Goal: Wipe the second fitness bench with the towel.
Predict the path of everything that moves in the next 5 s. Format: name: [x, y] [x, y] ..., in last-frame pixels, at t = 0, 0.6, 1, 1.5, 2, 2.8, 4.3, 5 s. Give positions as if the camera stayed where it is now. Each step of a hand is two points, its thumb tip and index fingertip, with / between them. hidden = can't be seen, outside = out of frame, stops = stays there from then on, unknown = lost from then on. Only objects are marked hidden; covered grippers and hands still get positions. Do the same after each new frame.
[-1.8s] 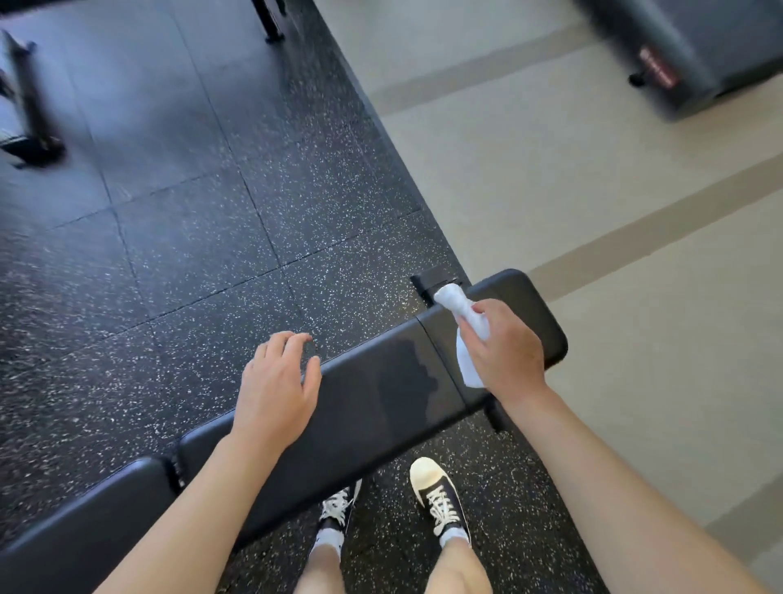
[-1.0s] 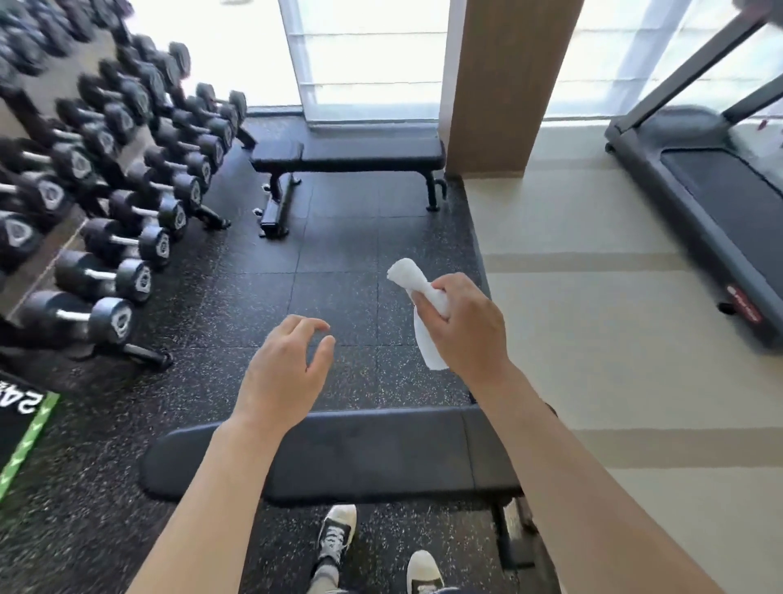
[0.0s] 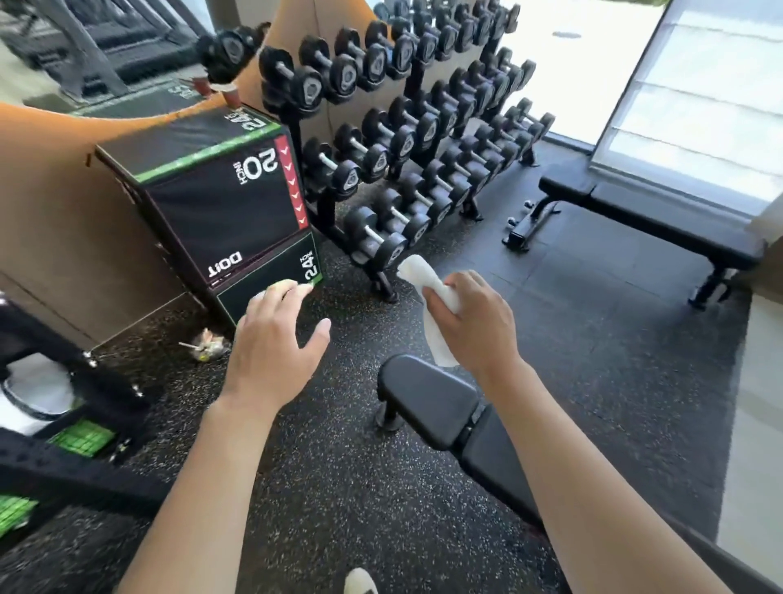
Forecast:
white towel: [434, 303] [379, 267] [406, 217] [451, 170] [454, 149] [417, 112] [553, 94] [576, 64]
left hand: [324, 321]/[308, 289] [277, 275]/[261, 246] [327, 210]/[316, 186] [379, 153]/[371, 132] [391, 129]/[390, 112] [359, 96]/[363, 84] [508, 81]/[513, 69] [538, 51]/[541, 43]
right hand: [430, 289]/[444, 296] [374, 253]/[389, 263] [403, 204]/[413, 215] [451, 159]/[457, 172] [456, 137]/[460, 150] [419, 103]/[422, 113] [556, 84]/[558, 95] [579, 57]/[581, 64]

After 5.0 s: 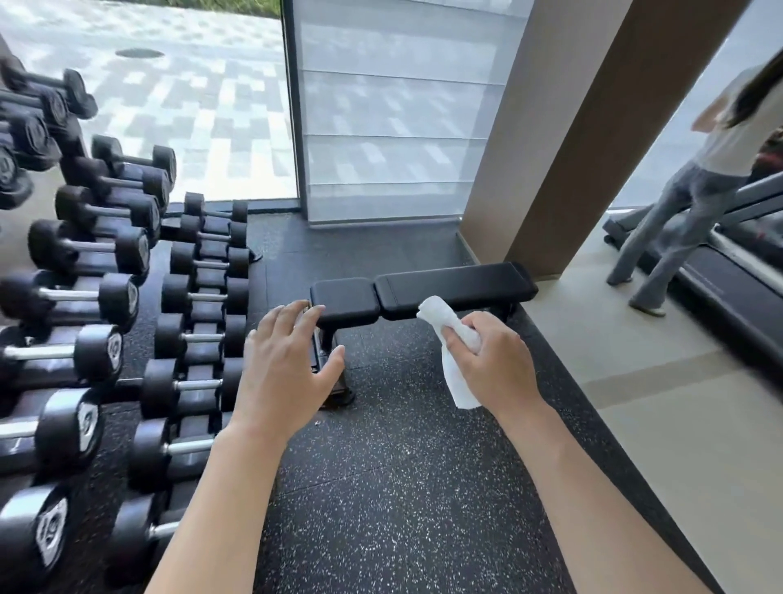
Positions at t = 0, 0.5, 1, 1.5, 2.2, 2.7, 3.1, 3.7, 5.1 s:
white towel: [453, 344] [384, 290] [337, 231] [327, 195] [336, 180] [336, 219] [329, 267] [315, 290] [319, 281]
left hand: [341, 346]/[319, 305] [275, 276]/[258, 251] [240, 211]/[232, 199] [252, 177]/[244, 162] [284, 163]/[278, 163] [306, 210]/[300, 210] [319, 276]/[309, 267] [329, 319]/[312, 305] [321, 296]/[313, 287]
right hand: [448, 328]/[460, 338] [380, 276]/[391, 290] [334, 219]/[344, 231] [325, 184]/[334, 196] [335, 173]/[341, 180] [334, 213]/[338, 216] [328, 265]/[329, 262] [315, 293]/[314, 290] [319, 279]/[319, 279]

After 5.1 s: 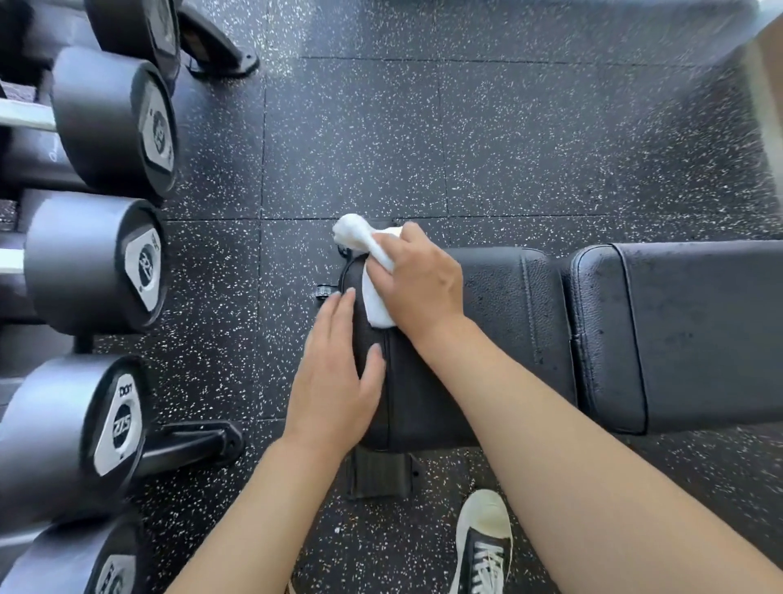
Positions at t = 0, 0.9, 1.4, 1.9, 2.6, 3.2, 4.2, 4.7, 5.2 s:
white towel: [372, 260] [503, 266] [450, 358] [444, 342] [441, 351] [433, 340] [543, 331] [525, 303] [489, 226]
left hand: [373, 346]/[346, 291] [390, 330]/[366, 282] [388, 332]/[365, 284] [388, 331]/[363, 286] [388, 332]/[364, 286] [387, 334]/[366, 283] [446, 316]/[442, 265] stops
right hand: [372, 256]/[373, 246] [503, 271]/[503, 259] [451, 366]/[449, 341] [441, 349]/[442, 320] [442, 359]/[439, 330] [435, 348]/[427, 322] [542, 339]/[546, 310] [524, 318]/[529, 300] [489, 208]/[506, 230]

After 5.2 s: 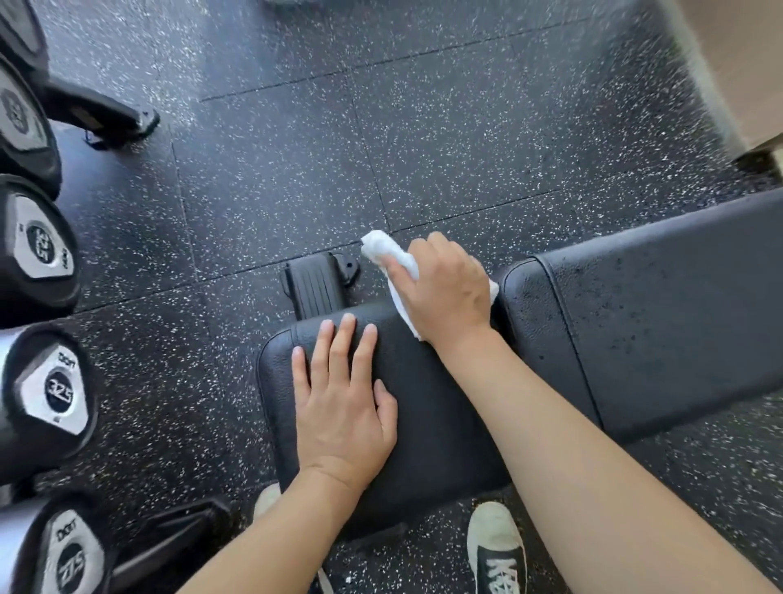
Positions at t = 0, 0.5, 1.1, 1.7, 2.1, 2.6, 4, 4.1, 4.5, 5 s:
white towel: [399, 272] [384, 311] [411, 297] [400, 280] [340, 302] [350, 316] [240, 391] [269, 444] [235, 375] [281, 452]
left hand: [374, 382]/[363, 327] [348, 394]/[352, 342] [345, 395]/[343, 349] [347, 397]/[340, 350] [344, 397]/[336, 353] [337, 398]/[332, 356] [359, 593]/[355, 525] outside/[353, 525] outside/[357, 527] [367, 593]/[360, 527]
right hand: [393, 255]/[419, 271] [391, 289]/[413, 318] [418, 283]/[439, 306] [401, 260]/[433, 281] [339, 289]/[370, 300] [346, 313]/[370, 314] [242, 407]/[254, 387] [277, 459]/[287, 441] [221, 379]/[255, 363] [275, 445]/[316, 442]

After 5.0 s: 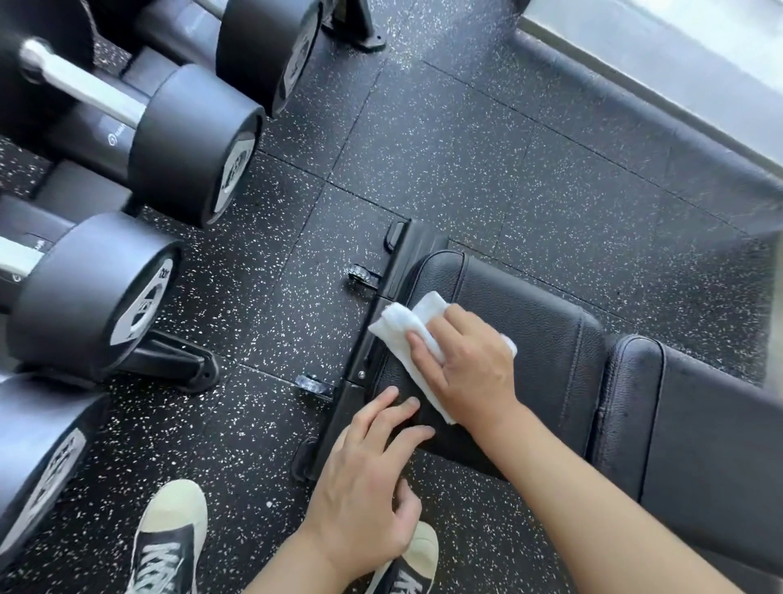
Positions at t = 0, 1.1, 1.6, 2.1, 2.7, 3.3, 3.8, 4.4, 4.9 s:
white towel: [412, 336] [561, 388] [580, 480] [505, 484] [501, 479] [625, 412] [585, 398] [660, 345] [620, 473]
left hand: [406, 492]/[433, 437] [495, 356]/[516, 318] [506, 381]/[554, 372] [505, 377]/[552, 374] [503, 378]/[548, 369] [494, 377]/[547, 365] [491, 381]/[541, 366] [592, 380]/[601, 337] [585, 380]/[596, 335]
right hand: [417, 326]/[441, 348] [572, 388]/[570, 404] [591, 489]/[578, 490] [518, 496]/[500, 481] [510, 483]/[496, 479] [638, 409]/[625, 414] [593, 389]/[585, 401] [674, 334]/[671, 356] [627, 473]/[632, 498]

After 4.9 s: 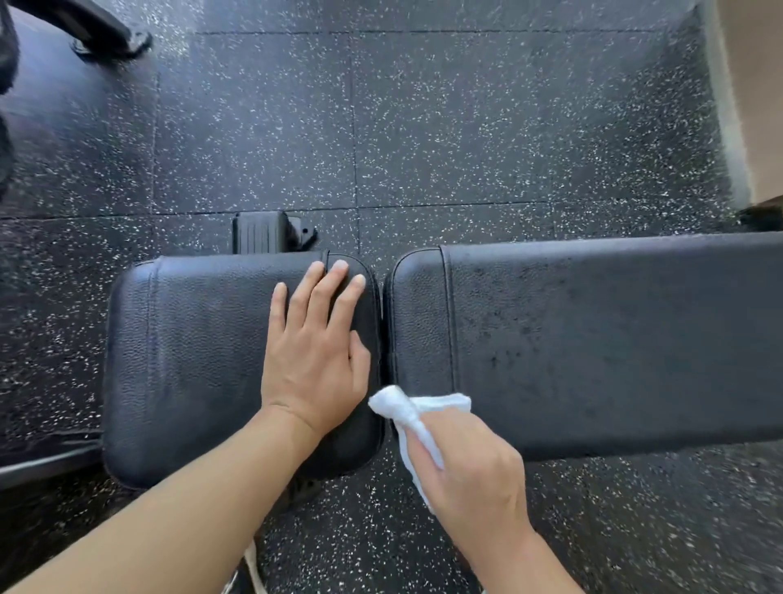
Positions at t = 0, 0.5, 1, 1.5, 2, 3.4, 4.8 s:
white towel: [412, 423] [408, 312] [398, 242] [498, 304] [494, 242] [427, 346] [625, 411]
left hand: [350, 333]/[350, 275] [351, 334]/[351, 276] [350, 333]/[349, 276] [351, 332]/[350, 275] [352, 332]/[350, 277] [352, 332]/[351, 277] [478, 310]/[474, 267]
right hand: [419, 420]/[430, 447] [411, 312]/[429, 328] [402, 231]/[419, 250] [506, 295]/[513, 308] [495, 235]/[515, 255] [426, 343]/[440, 358] [637, 408]/[639, 430]

